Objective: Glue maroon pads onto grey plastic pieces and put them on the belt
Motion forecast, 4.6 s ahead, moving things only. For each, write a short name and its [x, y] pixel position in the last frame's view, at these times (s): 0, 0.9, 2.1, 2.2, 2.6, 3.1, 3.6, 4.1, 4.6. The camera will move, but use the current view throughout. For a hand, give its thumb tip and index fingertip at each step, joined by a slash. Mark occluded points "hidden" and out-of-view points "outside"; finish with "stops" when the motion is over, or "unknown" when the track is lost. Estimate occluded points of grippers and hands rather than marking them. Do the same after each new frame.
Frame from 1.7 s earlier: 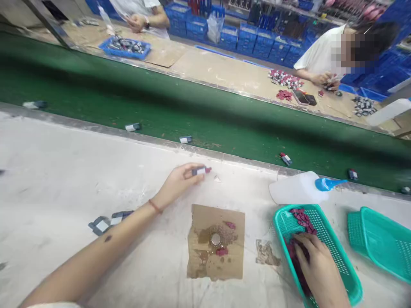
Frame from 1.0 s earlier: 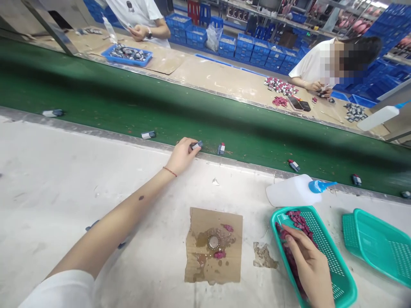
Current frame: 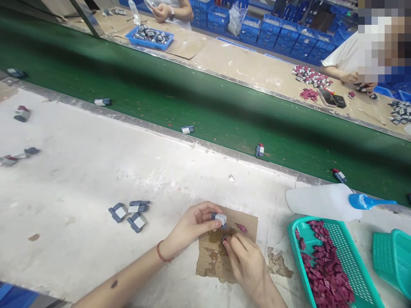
grey plastic piece: [220, 220] [225, 233] [224, 146] [223, 141] [325, 169] stops
grey plastic piece: [187, 129] [187, 129] [187, 129] [187, 129] [246, 149] [227, 207] [214, 219] [218, 226] [216, 228]
maroon pad: [225, 239] [237, 235] [233, 148] [232, 140] [333, 170] stops
maroon pad: hidden hidden hidden hidden [280, 238] [228, 240] [225, 242] [239, 235] [234, 234]
left hand: [226, 223]/[221, 214] [228, 238]/[224, 235] [212, 145]/[213, 141] [217, 142]/[218, 137] [242, 151]/[247, 146] [231, 204]/[230, 205] [221, 218]/[222, 215] [224, 229]/[230, 223] [224, 234]/[217, 231]
right hand: [230, 241]/[229, 258] [241, 231]/[240, 242] [301, 242]/[299, 245] [302, 240]/[299, 241] [284, 235]/[276, 237] [230, 236]/[228, 248] [229, 238]/[228, 254] [245, 228]/[242, 239] [239, 234]/[236, 230]

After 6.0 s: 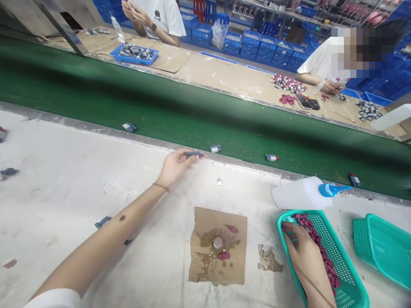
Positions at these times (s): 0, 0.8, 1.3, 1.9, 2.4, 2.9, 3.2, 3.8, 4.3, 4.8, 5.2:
grey plastic piece: [193, 155] [247, 164] [296, 172] stops
grey plastic piece: [216, 148] [229, 150] [204, 203] [199, 211] [198, 219] [209, 233] [210, 235] [210, 238] [197, 161] [212, 148] [212, 148]
grey plastic piece: [130, 127] [130, 127] [130, 127] [130, 127] [130, 127] [130, 127] [130, 127] [130, 127] [130, 127] [232, 153] [232, 162]
maroon pad: [201, 156] [231, 157] [254, 158] [254, 158] [254, 158] [254, 158] [254, 158] [254, 158] hidden hidden hidden
maroon pad: hidden [279, 229] [220, 233] [210, 236] [210, 238] [222, 233] [220, 234] [219, 237] [206, 160] [216, 144] [216, 144]
left hand: [199, 155]/[196, 154] [226, 152]/[228, 151] [206, 194]/[199, 209] [204, 215]/[210, 207] [206, 222]/[212, 227] [215, 236]/[214, 238] [217, 240]/[215, 241] [217, 243]/[219, 245] [197, 162]/[201, 158] [228, 157]/[234, 152] [228, 156]/[234, 160]
right hand: [285, 231]/[280, 226] [281, 228]/[274, 221] [225, 233]/[222, 243] [215, 235]/[217, 252] [218, 236]/[217, 251] [231, 227]/[225, 236] [229, 229]/[223, 238] [226, 237]/[219, 229] [285, 228]/[281, 223] [281, 230]/[275, 230] [286, 233]/[280, 227]

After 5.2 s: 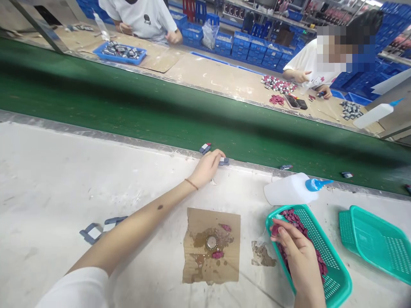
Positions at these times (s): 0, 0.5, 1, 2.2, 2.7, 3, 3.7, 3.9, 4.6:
grey plastic piece: [223, 161] [195, 209] [187, 214] [202, 232] [201, 235] [201, 237] [191, 178] [196, 149] [206, 147]
maroon pad: [275, 229] [219, 235] [208, 242] [215, 234] [212, 235] [211, 236] [200, 177] [201, 146] [214, 146]
left hand: [220, 155]/[226, 159] [205, 213]/[207, 206] [200, 220]/[194, 216] [209, 237]/[216, 228] [209, 236]/[215, 242] [210, 237]/[207, 251] [198, 182]/[198, 174] [195, 155]/[195, 144] [130, 219]/[133, 203]
right hand: [277, 227]/[271, 222] [222, 235]/[220, 233] [212, 247]/[208, 253] [221, 236]/[218, 237] [220, 241]/[215, 244] [220, 243]/[209, 246] [288, 246]/[281, 243] [283, 244]/[277, 245] [235, 227]/[232, 229]

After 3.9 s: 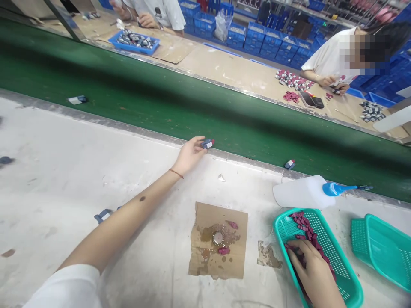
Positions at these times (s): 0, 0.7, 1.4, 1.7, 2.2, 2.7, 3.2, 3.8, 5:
grey plastic piece: [207, 144] [318, 175] stops
grey plastic piece: [127, 210] [129, 209] [185, 212] [200, 216] [202, 219] [208, 225] [208, 230] [212, 233] [256, 148]
grey plastic piece: [78, 100] [78, 100] [78, 100] [78, 100] [78, 100] [78, 100] [78, 100] [78, 100] [188, 128]
maroon pad: [213, 141] [225, 142] [225, 142] [225, 142] [225, 142] [225, 142] [225, 142] [225, 142] hidden
maroon pad: hidden [241, 229] [211, 234] [213, 234] [215, 234] [222, 226] [217, 229] [218, 234] [251, 149]
left hand: [206, 150]/[206, 140] [141, 209]/[144, 194] [193, 215]/[196, 211] [210, 221]/[205, 215] [206, 217]/[209, 211] [213, 226]/[216, 224] [214, 228]/[217, 235] [217, 230]/[212, 245] [196, 129]/[194, 124]
right hand: [291, 248]/[284, 248] [244, 227]/[240, 228] [218, 237]/[216, 245] [219, 237]/[214, 245] [221, 234]/[218, 242] [229, 231]/[227, 233] [226, 236]/[220, 238] [223, 241]/[211, 241] [280, 233]/[274, 239]

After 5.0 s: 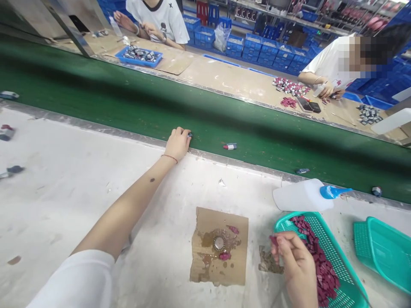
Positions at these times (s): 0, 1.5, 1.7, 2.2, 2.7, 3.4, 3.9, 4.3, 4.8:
grey plastic piece: [189, 134] [194, 218] [202, 224] [201, 229] [204, 233] [209, 184] [210, 147] stops
grey plastic piece: [120, 237] [120, 237] [120, 237] [120, 237] [120, 237] [120, 237] [121, 237] [121, 236] [161, 228]
maroon pad: [274, 240] [218, 232] [222, 228] [215, 230] [213, 232] [219, 184] [215, 144] stops
maroon pad: hidden hidden hidden hidden hidden hidden [300, 235] [237, 237] [220, 238]
left hand: [197, 136]/[195, 131] [210, 223]/[213, 221] [211, 230]/[217, 227] [212, 238]/[215, 230] [213, 240]/[216, 235] [218, 189]/[216, 186] [188, 173]/[192, 167] [132, 239]/[134, 218] [162, 229]/[171, 220]
right hand: [279, 236]/[274, 243] [226, 228]/[229, 243] [235, 221]/[239, 239] [227, 231]/[224, 236] [222, 238]/[220, 246] [302, 242]/[297, 238] [296, 240]/[295, 233] [233, 233]/[235, 244] [220, 239]/[219, 253]

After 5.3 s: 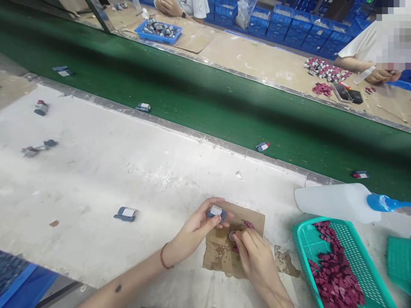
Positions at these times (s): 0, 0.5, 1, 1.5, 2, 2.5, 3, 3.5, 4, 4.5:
grey plastic piece: [216, 212] [221, 221] [223, 229] [223, 230] [231, 237] [236, 142] [251, 143] stops
grey plastic piece: [143, 107] [143, 107] [143, 107] [143, 107] [143, 107] [143, 107] [178, 150] [220, 204] [224, 214] [230, 229]
maroon pad: [234, 236] [242, 231] [235, 230] [232, 232] [246, 238] [253, 184] [258, 141] stops
maroon pad: hidden hidden hidden hidden hidden hidden [296, 248] [239, 234] [236, 239] [247, 236]
left hand: [223, 213]/[226, 203] [223, 225]/[229, 223] [225, 233]/[230, 231] [226, 232]/[228, 233] [229, 240]/[233, 234] [230, 148]/[232, 141] [207, 127]/[210, 130] [231, 208]/[224, 205] [231, 219]/[228, 215] [231, 237]/[241, 218]
right hand: [238, 236]/[236, 252] [248, 228]/[244, 238] [241, 229]/[238, 233] [240, 236]/[233, 240] [256, 246]/[247, 240] [310, 263]/[306, 263] [299, 247]/[293, 240] [241, 237]/[236, 237] [238, 239]/[233, 245] [251, 237]/[249, 236]

